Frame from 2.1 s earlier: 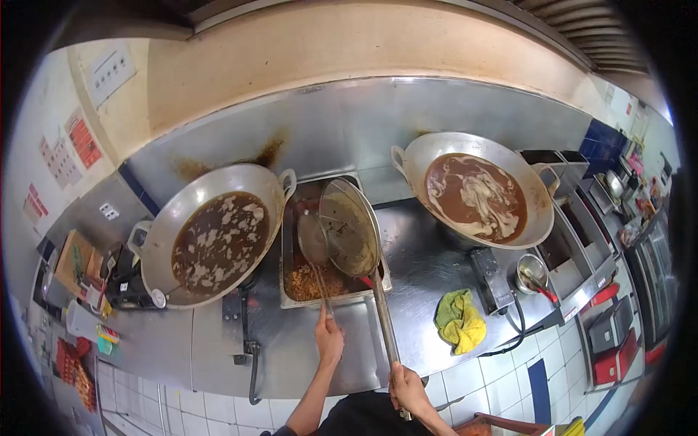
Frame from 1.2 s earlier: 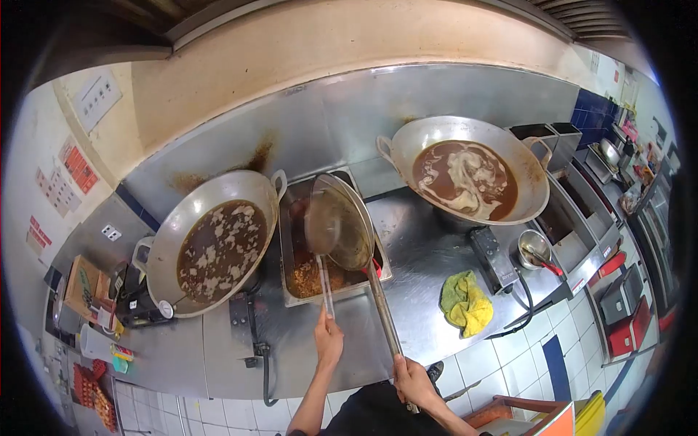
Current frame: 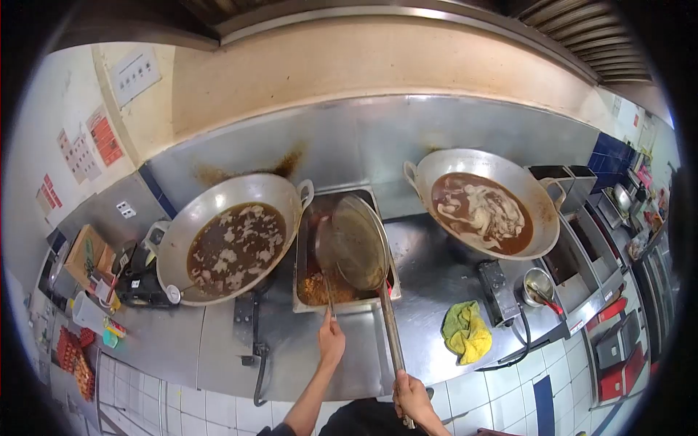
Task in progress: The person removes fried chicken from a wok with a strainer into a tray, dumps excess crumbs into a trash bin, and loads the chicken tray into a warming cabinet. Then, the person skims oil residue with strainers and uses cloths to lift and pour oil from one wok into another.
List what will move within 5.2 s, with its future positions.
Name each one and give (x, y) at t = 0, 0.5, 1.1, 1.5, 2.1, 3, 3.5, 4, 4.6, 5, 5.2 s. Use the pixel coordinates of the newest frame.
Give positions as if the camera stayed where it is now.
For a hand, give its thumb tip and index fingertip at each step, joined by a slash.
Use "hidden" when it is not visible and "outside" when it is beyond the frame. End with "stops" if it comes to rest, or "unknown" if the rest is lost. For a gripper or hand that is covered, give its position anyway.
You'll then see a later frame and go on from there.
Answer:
large mesh strainer: (360, 242) (364, 241) (388, 186) (506, 153) (519, 198) (478, 184) (407, 167) (351, 250) (356, 242) (355, 240) (354, 232)
small mesh strainer: (325, 245) (339, 248) (327, 273) (321, 266) (325, 273) (336, 264) (320, 264) (328, 253) (325, 250) (344, 251) (339, 242)
left hand: (332, 325)/(328, 311) (339, 330)/(335, 318) (336, 360)/(331, 346) (344, 355)/(337, 342) (349, 357)/(342, 344) (364, 352)/(356, 337) (348, 348)/(339, 336) (346, 336)/(342, 326) (334, 337)/(332, 327) (337, 331)/(337, 323) (347, 334)/(346, 323)
right hand: (400, 374)/(394, 396) (406, 370)/(398, 392) (448, 343)/(430, 368) (549, 286)/(531, 309) (564, 272)/(558, 293) (521, 278)/(514, 294) (469, 330)/(451, 354) (403, 372)/(397, 392) (391, 374)/(386, 392) (392, 367)/(387, 386) (391, 356)/(382, 372)

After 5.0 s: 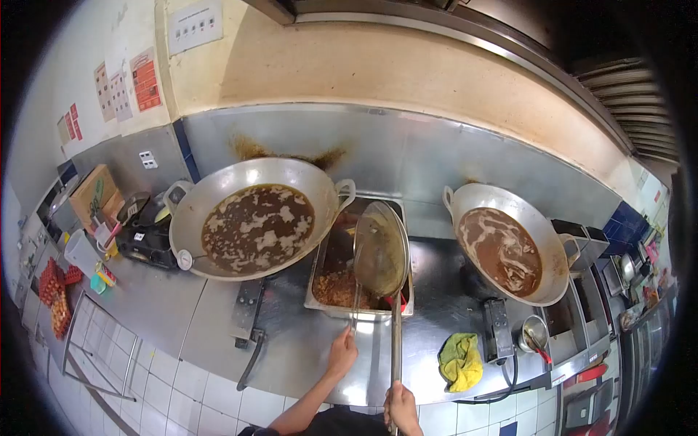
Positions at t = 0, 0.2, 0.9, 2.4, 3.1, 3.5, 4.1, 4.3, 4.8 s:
large mesh strainer: (382, 250) (381, 241) (367, 223) stops
small mesh strainer: (364, 257) (362, 248) (355, 221) stops
green cloth: (453, 352) (453, 352) (453, 352) (463, 352) (412, 348) (406, 348) (419, 350) (434, 350) (422, 354)
yellow cloth: (465, 368) (465, 368) (465, 368) (476, 370) (465, 364) (465, 364) (468, 359) (474, 357) (488, 340)
left hand: (348, 336)/(348, 327) (355, 340)/(356, 329) (369, 286)/(353, 272) (462, 350)/(455, 347) (428, 369)/(421, 351) (406, 353)/(399, 343) (426, 366)/(424, 350) (438, 367)/(440, 348) (483, 325)/(480, 327)
right hand: (398, 381)/(388, 399) (395, 370)/(382, 384) (399, 360)/(389, 362) (497, 361)/(493, 358) (502, 361)/(504, 363) (504, 360)/(494, 365) (467, 375)/(472, 356) (480, 365)/(481, 357) (496, 347)/(498, 339)

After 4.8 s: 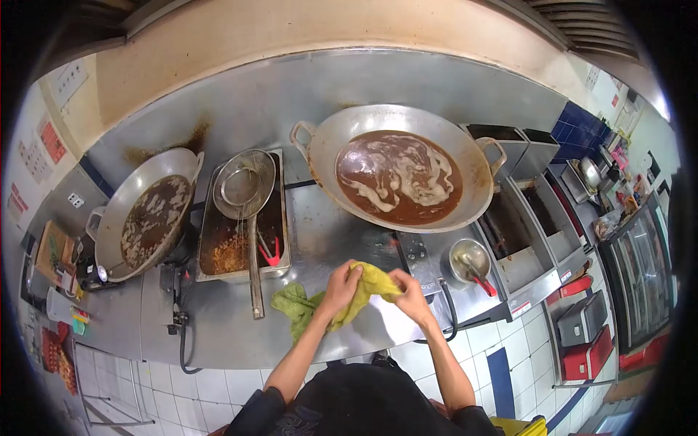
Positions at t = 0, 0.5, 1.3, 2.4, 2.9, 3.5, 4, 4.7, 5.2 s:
green cloth: (297, 306) (297, 306) (297, 306) (315, 334) (321, 317) (309, 331) (338, 310) (338, 345) (310, 337)
yellow cloth: (369, 286) (357, 310) (348, 324) (322, 332) stops
left hand: (359, 268)/(359, 269) (338, 334)/(340, 325) (323, 317)/(333, 318) (303, 327)/(298, 323) (283, 332)/(287, 322) (261, 315)/(276, 302) (272, 297)/(264, 273) (281, 300)/(277, 318) (294, 336)/(305, 333)
right hand: (383, 293)/(385, 283) (382, 354)/(374, 340) (366, 315)/(365, 306) (335, 314)/(324, 321) (379, 294)/(364, 282) (326, 325)/(317, 323) (422, 303)/(427, 294) (412, 308)/(409, 309) (312, 359)/(316, 356)

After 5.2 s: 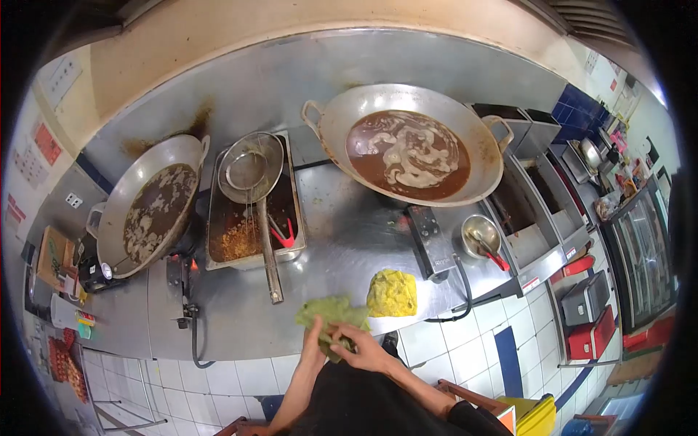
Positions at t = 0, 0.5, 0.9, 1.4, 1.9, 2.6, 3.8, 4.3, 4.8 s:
green cloth: (333, 318) (323, 308) (306, 300) (289, 303) (190, 181) (240, 153) (127, 191) (81, 209) (89, 264)
yellow cloth: (392, 293) (385, 294) (395, 299) (442, 302) (519, 191) (478, 149) (488, 65) (477, 49) (471, 32)
large metal wok: (410, 146) (410, 146) (410, 146) (410, 146) (410, 146) (357, 190) (341, 174) (334, 180) (354, 184)
left hand: (316, 319)/(325, 315) (331, 331)/(333, 318) (312, 290)/(302, 272) (296, 307)/(293, 302) (172, 179)/(170, 168) (237, 135)/(235, 146) (105, 175)/(121, 170) (44, 176)/(69, 168) (41, 240)/(66, 219)
right hand: (338, 340)/(342, 337) (390, 315)/(387, 298) (415, 293)/(404, 289) (463, 299)/(454, 287) (530, 181)/(530, 172) (478, 132)/(483, 142) (475, 31)/(469, 47) (472, 22)/(469, 38) (458, 8)/(460, 25)

